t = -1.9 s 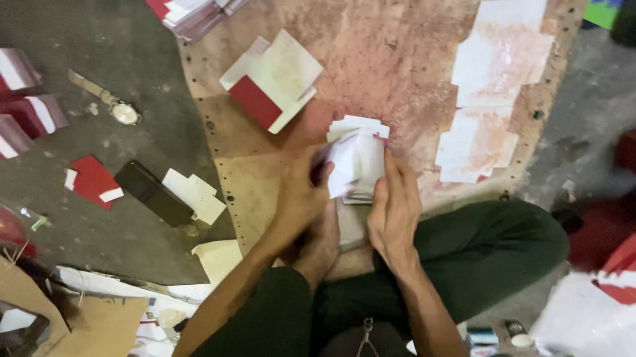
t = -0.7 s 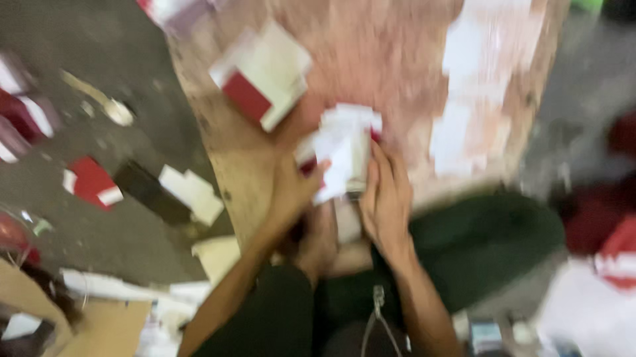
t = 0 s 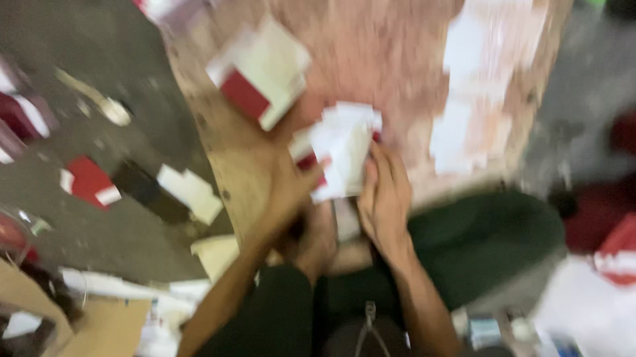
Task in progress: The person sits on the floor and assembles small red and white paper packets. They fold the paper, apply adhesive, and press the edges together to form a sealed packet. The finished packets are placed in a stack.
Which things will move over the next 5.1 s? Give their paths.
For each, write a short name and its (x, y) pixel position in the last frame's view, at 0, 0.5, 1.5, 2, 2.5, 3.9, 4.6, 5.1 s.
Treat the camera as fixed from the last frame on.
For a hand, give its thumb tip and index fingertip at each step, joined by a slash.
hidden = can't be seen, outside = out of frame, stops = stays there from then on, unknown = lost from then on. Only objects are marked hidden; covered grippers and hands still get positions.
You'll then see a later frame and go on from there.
bunch of unfolded red and white packet blanks: (332, 159) (336, 165) (345, 173) (342, 153) (357, 149) (323, 139) (339, 173) (335, 177)
left hand: (331, 172)/(323, 156) (329, 154)/(320, 138) (336, 155)/(321, 133) (316, 161)/(318, 143) (310, 178)/(307, 159) (310, 163)/(301, 147) (331, 171)/(320, 153) (335, 179)/(321, 158)
right hand: (369, 169)/(369, 153) (372, 174)/(375, 149) (370, 175)/(367, 161) (357, 186)/(387, 153) (374, 190)/(368, 174) (357, 185)/(364, 167) (366, 174)/(366, 159) (359, 182)/(360, 163)

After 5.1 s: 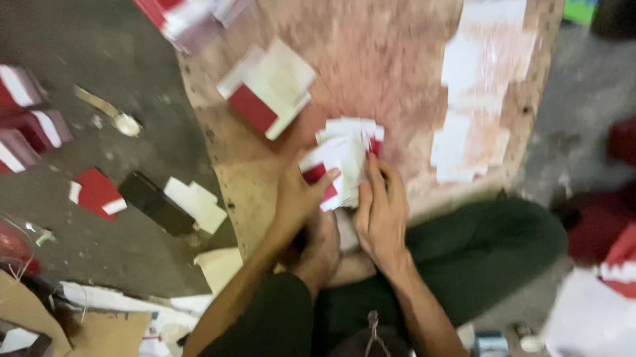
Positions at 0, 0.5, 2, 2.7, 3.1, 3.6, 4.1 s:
bunch of unfolded red and white packet blanks: (334, 173) (333, 172) (334, 165) (329, 160) (341, 172) hidden hidden
left hand: (334, 175)/(320, 155) (330, 171)/(313, 151) (329, 164)/(328, 159) (331, 163)/(314, 153) (337, 164)/(329, 150) (339, 165)/(323, 120) (349, 172)/(344, 137)
right hand: (358, 178)/(359, 159) (358, 181)/(359, 161) (355, 185)/(365, 164) (352, 188)/(354, 171) (358, 183)/(362, 165) (355, 181)/(357, 168) (371, 142)/(372, 128)

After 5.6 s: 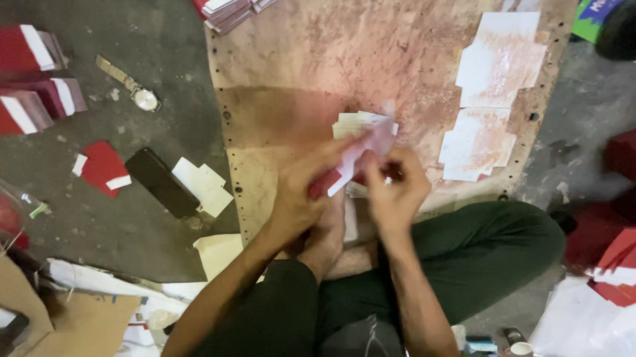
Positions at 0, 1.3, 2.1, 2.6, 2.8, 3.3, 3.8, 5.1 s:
bunch of unfolded red and white packet blanks: (348, 162) (350, 174) (339, 154) (332, 127) (331, 134) (332, 121) (343, 136) (343, 173)
left hand: (336, 177)/(340, 154) (332, 183)/(330, 160) (328, 186)/(325, 156) (321, 185)/(317, 156) (321, 181)/(316, 151) (319, 182)/(315, 153) (324, 197)/(321, 167) (325, 183)/(323, 157)
right hand: (374, 162)/(376, 153) (384, 185)/(382, 169) (372, 177)/(377, 160) (371, 174)/(374, 161) (366, 173)/(371, 157) (369, 175)/(376, 155) (372, 189)/(374, 173) (372, 176)/(380, 150)

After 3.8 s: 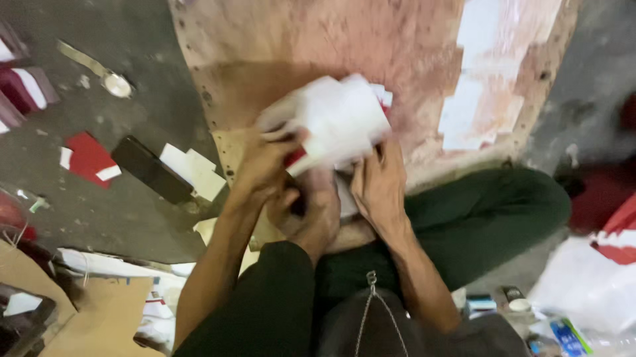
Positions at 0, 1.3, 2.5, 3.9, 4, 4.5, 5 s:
bunch of unfolded red and white packet blanks: (326, 121) (328, 160) (328, 158) (305, 121) (323, 153) (321, 152) (331, 147)
left hand: (314, 184)/(309, 153) (314, 170)/(310, 143) (325, 163)/(309, 139) (307, 138)/(305, 126) (321, 137)/(306, 112) (323, 159)/(307, 134) (318, 156)/(307, 136)
right hand: (361, 173)/(362, 157) (360, 161)/(366, 132) (355, 165)/(364, 139) (347, 180)/(352, 157) (347, 165)/(357, 135) (342, 168)/(352, 139) (345, 167)/(349, 151)

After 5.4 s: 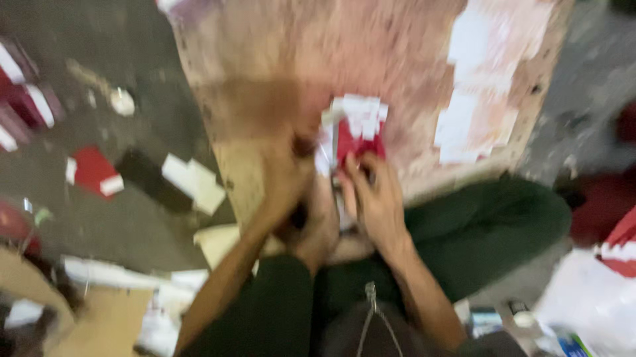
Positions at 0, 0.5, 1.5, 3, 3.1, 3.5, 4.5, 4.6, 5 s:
bunch of unfolded red and white packet blanks: (318, 149) (327, 167) hidden hidden hidden hidden hidden hidden hidden
stack of folded red and white packets: (358, 131) (358, 131) (358, 131) (347, 141) (368, 141) (355, 131) (359, 138) (364, 135) (366, 127)
left hand: (322, 154)/(312, 141) (318, 162)/(309, 143) (347, 172)/(349, 143) (321, 154)/(309, 123) (347, 149)/(338, 134) (336, 144)/(345, 129) (361, 152)/(366, 99) (373, 165)/(367, 102) (380, 156)/(348, 81)
right hand: (343, 185)/(349, 162) (349, 180)/(353, 166) (366, 170)/(360, 141) (353, 157)/(381, 111) (349, 156)/(377, 117) (367, 136)/(378, 104) (442, 164)/(415, 74) (440, 172)/(418, 89) (416, 182)/(410, 95)

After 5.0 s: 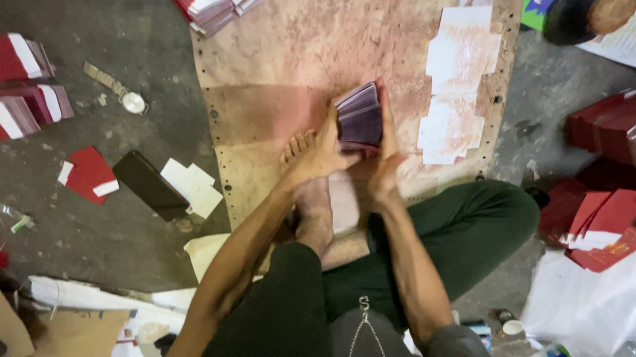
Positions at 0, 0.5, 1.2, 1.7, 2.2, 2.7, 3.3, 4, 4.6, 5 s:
stack of folded red and white packets: (359, 119) (362, 116) (337, 106) (337, 110) (336, 122) (332, 141) (337, 141) (330, 141) (354, 132) (343, 142)
left hand: (368, 151)/(340, 84) (356, 125)/(356, 102) (317, 138)/(322, 96) (346, 148)/(316, 100) (319, 98)/(328, 93) (320, 115)/(325, 102) (319, 122)/(323, 115) (317, 142)/(321, 124) (333, 144)/(334, 126) (333, 143)/(338, 124)
right hand: (405, 159)/(395, 93) (382, 138)/(401, 106) (343, 132)/(360, 100) (381, 129)/(397, 94) (343, 128)/(381, 81) (332, 157)/(345, 121) (326, 154)/(344, 119) (344, 154)/(356, 113) (349, 132)/(361, 110) (345, 133)/(352, 111)

